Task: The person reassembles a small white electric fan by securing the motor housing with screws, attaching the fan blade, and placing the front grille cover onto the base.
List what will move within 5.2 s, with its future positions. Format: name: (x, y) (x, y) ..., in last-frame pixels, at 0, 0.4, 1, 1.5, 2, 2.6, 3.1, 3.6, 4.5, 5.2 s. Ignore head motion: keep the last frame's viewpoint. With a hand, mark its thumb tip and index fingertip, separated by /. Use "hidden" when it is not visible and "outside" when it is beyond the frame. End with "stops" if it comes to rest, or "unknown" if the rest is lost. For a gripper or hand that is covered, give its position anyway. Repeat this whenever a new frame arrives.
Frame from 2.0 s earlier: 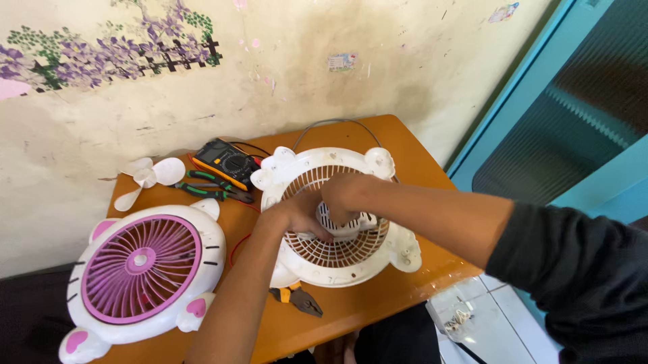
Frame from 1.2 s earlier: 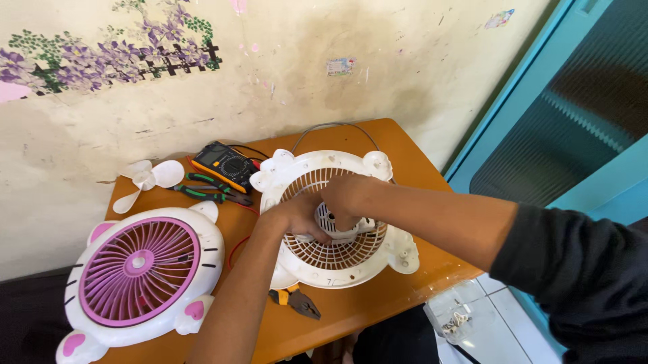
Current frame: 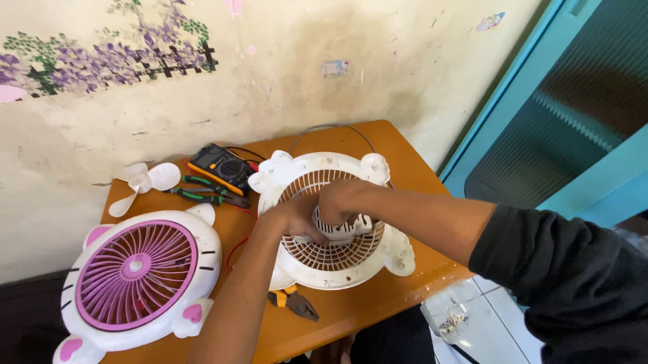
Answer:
white fan rear housing with motor: (330, 221) (332, 218) (330, 216) (332, 216) (330, 217) (326, 217) (326, 227) (325, 226) (356, 227) (356, 227)
yellow screwdriver with clear handle: hidden hidden hidden hidden (385, 169) (409, 187) (380, 215) (376, 208) (533, 304) (509, 301)
left hand: (325, 247)/(331, 198) (323, 243)/(328, 200) (327, 244)/(331, 199) (329, 243)/(327, 195) (339, 243)/(333, 202) (341, 232)/(311, 209) (313, 261)/(306, 238) (316, 258)/(304, 226) (466, 339)/(469, 331) (468, 342)/(478, 335)
right hand: (334, 218)/(338, 219) (347, 223)/(346, 219) (349, 222)/(342, 218) (345, 212)/(343, 205) (374, 186)/(387, 166) (401, 190)/(405, 184) (373, 220)/(377, 208) (371, 214)/(371, 201) (539, 301)/(547, 286) (512, 291)/(520, 266)

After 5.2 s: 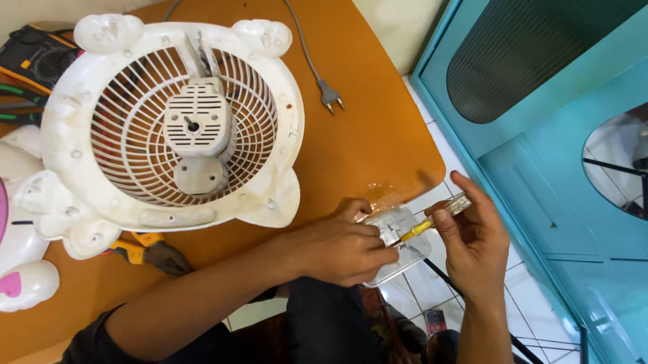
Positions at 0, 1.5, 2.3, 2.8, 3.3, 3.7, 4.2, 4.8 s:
yellow screwdriver with clear handle: (430, 221) (427, 217) (451, 213) (452, 221) (455, 217) (455, 216) (455, 234) (423, 213)
small metal screw: hidden hidden hidden hidden (391, 234) (389, 230) (386, 235) (285, 231)
left hand: (374, 269)/(387, 262) (377, 228)/(394, 214) (387, 247)/(399, 224) (382, 249)/(395, 224) (384, 240)/(391, 218) (386, 240)/(391, 222) (386, 243)/(389, 227) (283, 246)/(286, 219)
right hand: (436, 209)/(455, 175) (439, 206)/(458, 186) (477, 201)/(491, 186) (481, 213)/(494, 193) (482, 215)/(500, 196) (480, 213)/(501, 196) (474, 238)/(513, 227) (454, 232)/(475, 189)

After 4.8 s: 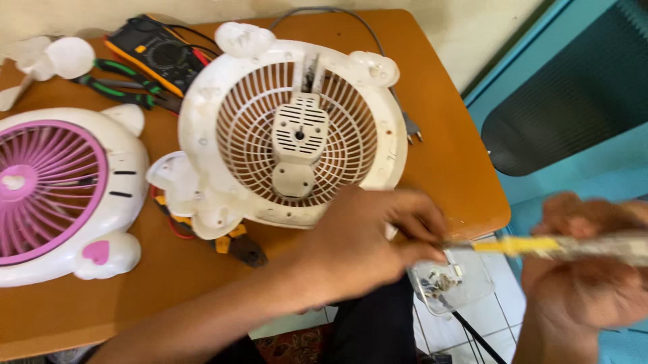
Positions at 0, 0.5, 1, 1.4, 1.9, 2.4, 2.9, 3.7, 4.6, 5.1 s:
white fan rear housing with motor: (294, 134) (294, 134) (300, 142) (303, 145) (298, 142) (301, 136) stops
yellow screwdriver with clear handle: (557, 246) (343, 136) (340, 161) (347, 170) (344, 176) (348, 181) (356, 190) (351, 193) (340, 196) (334, 205)
small metal screw: (437, 245) (297, 169) (279, 181) (282, 186) (292, 182) (301, 179) (306, 191) (301, 190) (300, 193) hidden
left hand: (436, 257)/(438, 235) (292, 185)/(292, 167) (276, 190)/(278, 175) (277, 194)/(277, 174) (286, 192)/(285, 171) (301, 186)/(293, 170) (302, 193)/(297, 177) (296, 192)/(295, 173) stops
right hand: (593, 265)/(615, 231) (360, 126)/(367, 87) (347, 162)/(364, 137) (354, 174)/(373, 153) (354, 180)/(373, 163) (357, 188)/(376, 178) (373, 200)/(390, 180) (366, 201)/(384, 186) (356, 208)/(370, 185) (332, 210)/(351, 197)

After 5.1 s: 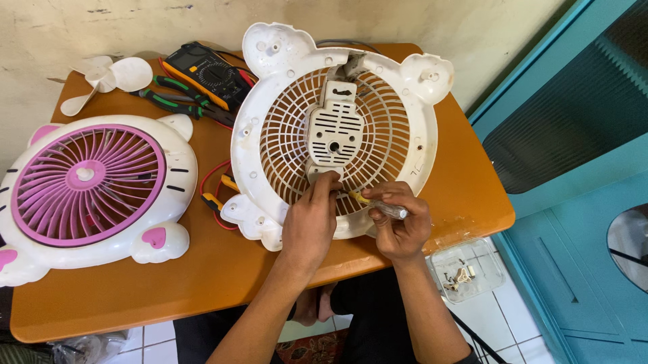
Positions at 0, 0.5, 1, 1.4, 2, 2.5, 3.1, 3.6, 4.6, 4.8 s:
yellow screwdriver with clear handle: (373, 204) (376, 202) (376, 202) (375, 199) (369, 198) (352, 196) (345, 205) (353, 205) (340, 213) (341, 211)
left hand: (334, 194)/(333, 177) (333, 192)/(332, 174) (332, 193)/(328, 169) (333, 196)/(327, 170) (327, 203)/(325, 173) (327, 200)/(322, 170) (322, 210)/(323, 166) (324, 210)/(324, 174) (331, 201)/(325, 175) (326, 203)/(325, 175)
right hand: (371, 209)/(389, 197) (373, 209)/(394, 196) (373, 208)/(394, 197) (371, 204)/(392, 194) (363, 203)/(380, 192) (356, 203)/(360, 197) (341, 241)/(348, 219) (345, 220)/(361, 219) (330, 237)/(343, 234) (341, 239)/(348, 239)

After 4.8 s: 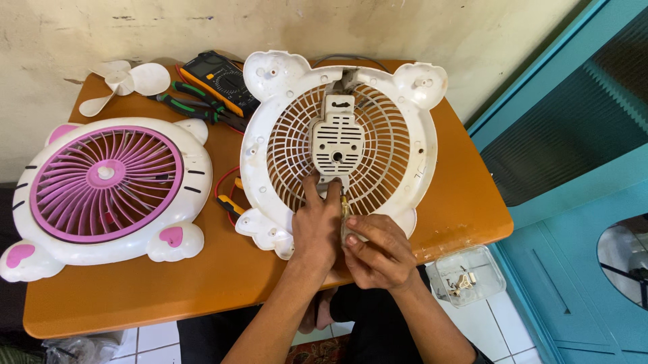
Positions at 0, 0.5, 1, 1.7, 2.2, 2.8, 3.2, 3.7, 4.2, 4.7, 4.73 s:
right hand: (344, 241)/(352, 240) (351, 235)/(365, 236) (344, 238)/(355, 237) (351, 234)/(362, 238) (351, 230)/(365, 235) (349, 241)/(362, 233) (346, 228)/(363, 229) stops

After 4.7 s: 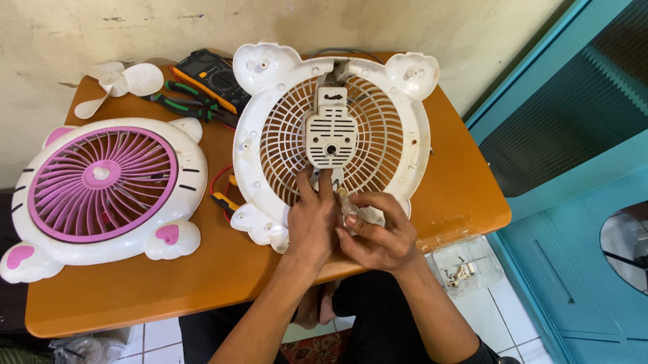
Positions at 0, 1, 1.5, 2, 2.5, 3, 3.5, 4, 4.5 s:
white fan rear housing with motor: (331, 148) (331, 149) (334, 150) (332, 148) (329, 144) (316, 140) (329, 143) stops
yellow screwdriver with clear handle: (346, 205) (344, 203) (344, 201) (347, 200) (350, 199) (446, 219) (512, 252) (504, 266) (508, 264)
left hand: (328, 204)/(321, 167) (333, 206)/(321, 167) (327, 211)/(319, 169) (332, 212)/(320, 166) (332, 209)/(320, 164) (337, 193)/(324, 182) (396, 211)/(386, 193) (469, 292)/(469, 284) (464, 274)/(459, 270)
right hand: (339, 222)/(355, 223) (335, 222)/(360, 226) (340, 220)/(357, 222) (341, 223)/(361, 221) (347, 217)/(366, 223) (485, 183)/(486, 185) (568, 233)/(561, 230) (538, 240)/(541, 237) (531, 243)/(538, 238)

